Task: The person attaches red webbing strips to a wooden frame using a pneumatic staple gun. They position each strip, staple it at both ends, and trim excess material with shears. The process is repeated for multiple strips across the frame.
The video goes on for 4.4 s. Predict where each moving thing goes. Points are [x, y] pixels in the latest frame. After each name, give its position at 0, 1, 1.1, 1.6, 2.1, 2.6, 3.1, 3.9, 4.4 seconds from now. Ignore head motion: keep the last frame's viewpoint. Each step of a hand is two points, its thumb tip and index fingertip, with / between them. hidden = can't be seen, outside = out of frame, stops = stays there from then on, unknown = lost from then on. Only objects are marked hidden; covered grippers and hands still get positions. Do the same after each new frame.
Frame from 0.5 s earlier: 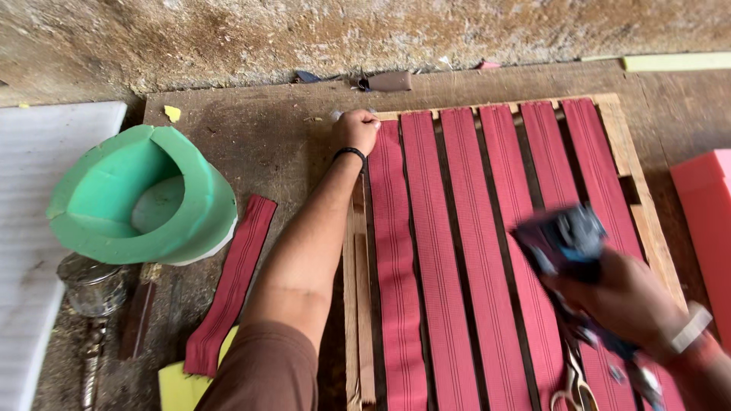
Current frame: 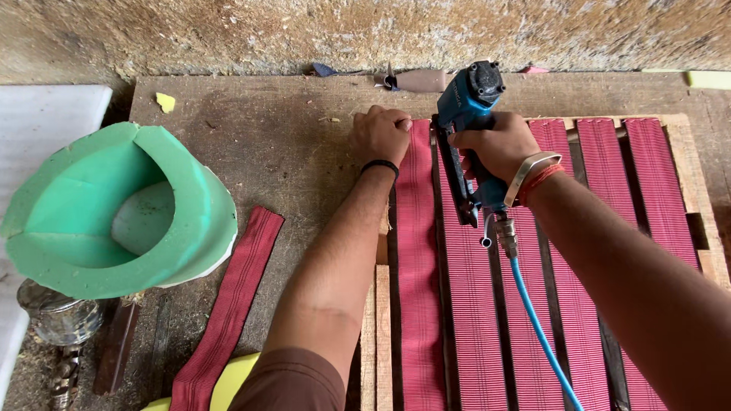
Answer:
blue pneumatic staple gun: [474, 135] [456, 124] [449, 128] [444, 130] [428, 124] [435, 120] [501, 143] [509, 356] outside
long red webbing strip: [419, 303] [415, 296] [415, 296] [415, 296] [419, 301] [419, 301] [419, 301] [419, 301] [417, 362]
left hand: [404, 123]/[404, 124] [399, 120]/[401, 120] [398, 121]/[400, 121] [377, 121]/[384, 108] [369, 123]/[368, 105] [374, 127]/[373, 108] [369, 125]/[372, 108] [401, 328]/[393, 303] [412, 395]/[401, 375]
right hand: [455, 139]/[461, 145] [440, 131]/[446, 140] [435, 134]/[442, 142] [426, 138]/[433, 146] [416, 132]/[424, 142] [424, 130]/[430, 137] [479, 148]/[484, 151] [487, 401]/[498, 348] outside

